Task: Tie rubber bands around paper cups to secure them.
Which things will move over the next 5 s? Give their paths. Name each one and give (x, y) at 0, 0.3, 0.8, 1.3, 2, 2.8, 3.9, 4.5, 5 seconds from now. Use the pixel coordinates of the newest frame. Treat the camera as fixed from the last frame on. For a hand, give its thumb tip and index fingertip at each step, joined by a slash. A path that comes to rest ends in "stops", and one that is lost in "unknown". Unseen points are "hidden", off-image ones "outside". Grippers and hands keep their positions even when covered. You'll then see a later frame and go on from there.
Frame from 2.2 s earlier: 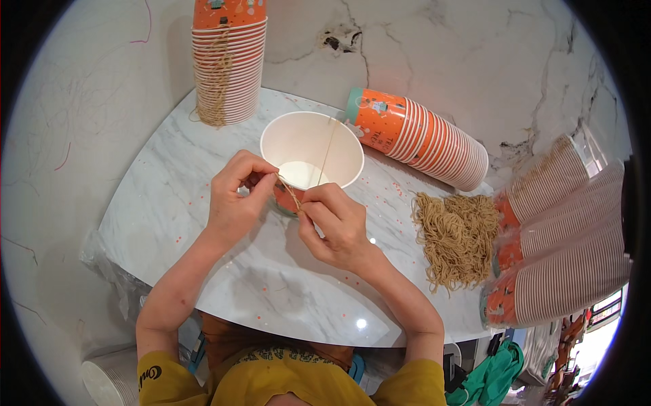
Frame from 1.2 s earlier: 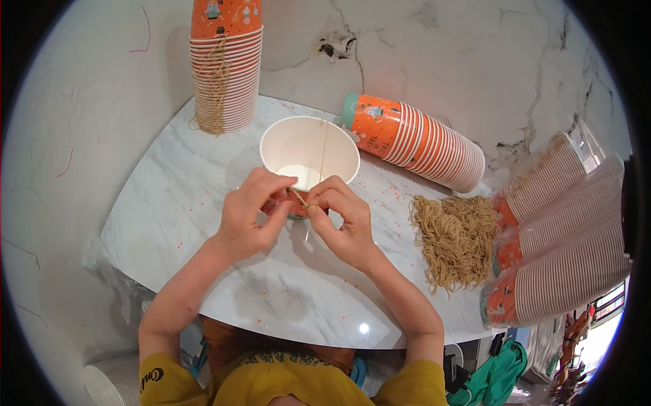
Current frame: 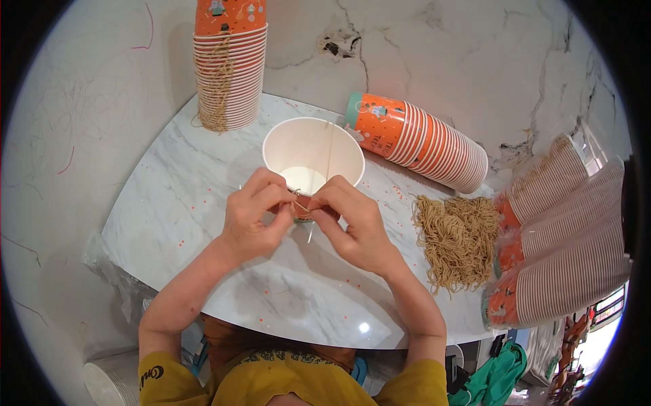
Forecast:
orange paper cup with green base: (312, 167) (316, 167) (315, 164) (312, 166) (301, 163) (289, 131) (281, 137) (250, 141) (273, 154)
tan string handle: (327, 178) (334, 174) (326, 181) (325, 183) (312, 182) hidden (347, 132) (303, 183) hidden
left hand: (286, 204)/(292, 200) (273, 186)/(276, 179) (288, 195)/(289, 206) (273, 180)/(272, 185) (273, 181)/(275, 172) (236, 151)/(238, 156) (258, 174)/(274, 184) (239, 167)/(247, 172) (243, 162)/(255, 152)
right hand: (319, 214)/(317, 207) (321, 216)/(320, 209) (310, 224)/(304, 213) (312, 224)/(303, 215) (337, 190)/(348, 189) (347, 173)/(342, 176) (307, 199)/(303, 194) (293, 232)/(297, 235) (353, 156)/(352, 176)

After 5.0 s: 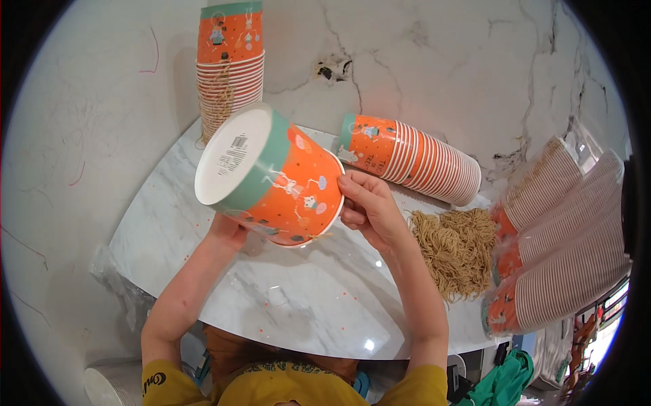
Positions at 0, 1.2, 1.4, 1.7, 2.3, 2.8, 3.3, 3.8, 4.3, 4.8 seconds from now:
orange paper cup with green base: (271, 176) (242, 124) (225, 158) (203, 159) (192, 157) stops
orange paper cup with green base: (368, 143) (368, 143) (368, 143) (368, 143) (368, 143) (368, 143) (369, 144) (368, 144) (327, 139) (300, 161)
left hand: (243, 183)/(254, 174) (182, 143)/(193, 137) (179, 161)/(186, 158) (171, 166)/(167, 160) (183, 167)/(161, 145) (310, 172)/(308, 151) (343, 147)/(337, 147) (338, 149)/(333, 151) (296, 144)/(295, 148) (250, 169)/(257, 169)
right hand: (343, 175)/(342, 193) (304, 142)/(297, 150) (271, 179)/(264, 182) (246, 213)/(240, 208) (289, 244)/(282, 245) (328, 223)/(323, 214) (397, 197)/(395, 166) (391, 200)/(393, 168) (391, 192)/(394, 166) (387, 194)/(391, 167)

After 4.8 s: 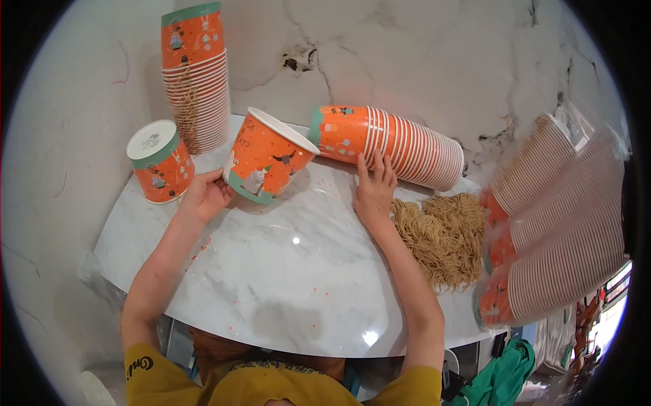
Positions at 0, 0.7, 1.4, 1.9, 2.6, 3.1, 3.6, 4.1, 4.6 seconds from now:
orange paper cup with green base: (269, 155) (282, 174) (294, 174) (290, 179) (284, 176) stops
tan string handle: hidden hidden hidden hidden (235, 243) (274, 247) (263, 221) (308, 225) (302, 224)
bunch of tan strings: (435, 242) (435, 242) (435, 242) (435, 242) (348, 263) (346, 258) (428, 213) (449, 224) (449, 224)
left hand: (221, 167)/(228, 166) (236, 209)/(247, 169) (275, 214)/(289, 190) (269, 217)/(283, 194) (245, 209)/(255, 191) (266, 224)/(281, 223) (259, 214)/(275, 211) (262, 212)/(276, 210) (257, 219)/(272, 205)
right hand: (363, 184)/(364, 154) (326, 216)/(322, 191) (392, 202)/(394, 197) (383, 194)/(385, 191) (243, 243)/(240, 235) (304, 276)/(302, 229) (447, 208)/(436, 186) (378, 223)/(370, 200) (270, 229)/(265, 222)

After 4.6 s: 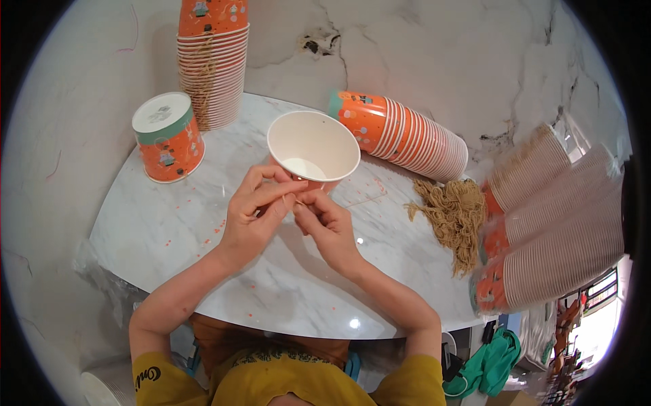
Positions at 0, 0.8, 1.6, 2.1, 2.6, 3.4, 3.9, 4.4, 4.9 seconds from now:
orange paper cup with green base: (311, 157) (311, 157) (311, 157) (281, 161) stops
tan string handle: (331, 208) (339, 210) (317, 232) (322, 225) (321, 227) (331, 225) (332, 222) (326, 221) (320, 225)
left hand: (285, 201)/(302, 187) (290, 206)/(302, 197) (285, 205)/(299, 195) (296, 192)/(310, 180) (300, 193)/(310, 181) (310, 196)/(323, 182) (312, 199)/(313, 197) (302, 197)/(306, 193) (292, 195)/(305, 182)
right hand: (296, 212)/(289, 204) (302, 211)/(292, 205) (306, 205)/(303, 207) (317, 194)/(318, 197) (314, 194)/(315, 197) (327, 202)/(332, 202) (323, 205)/(330, 204) (318, 203)/(324, 199) (312, 196)/(317, 196)

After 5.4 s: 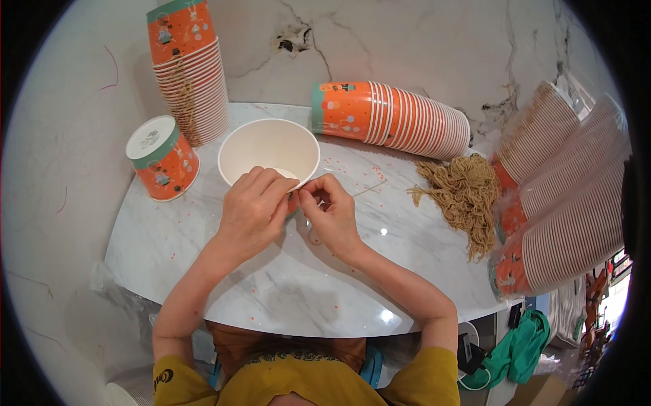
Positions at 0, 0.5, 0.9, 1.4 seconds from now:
tan string handle: (314, 223) (314, 225) (306, 217) (298, 216)
left hand: (284, 197)/(292, 183) (286, 189)/(294, 189) (282, 180)/(278, 180) (268, 207)/(267, 204)
right hand: (302, 192)/(305, 192) (296, 195)/(298, 198) (298, 189)/(294, 195) (283, 201)/(274, 203)

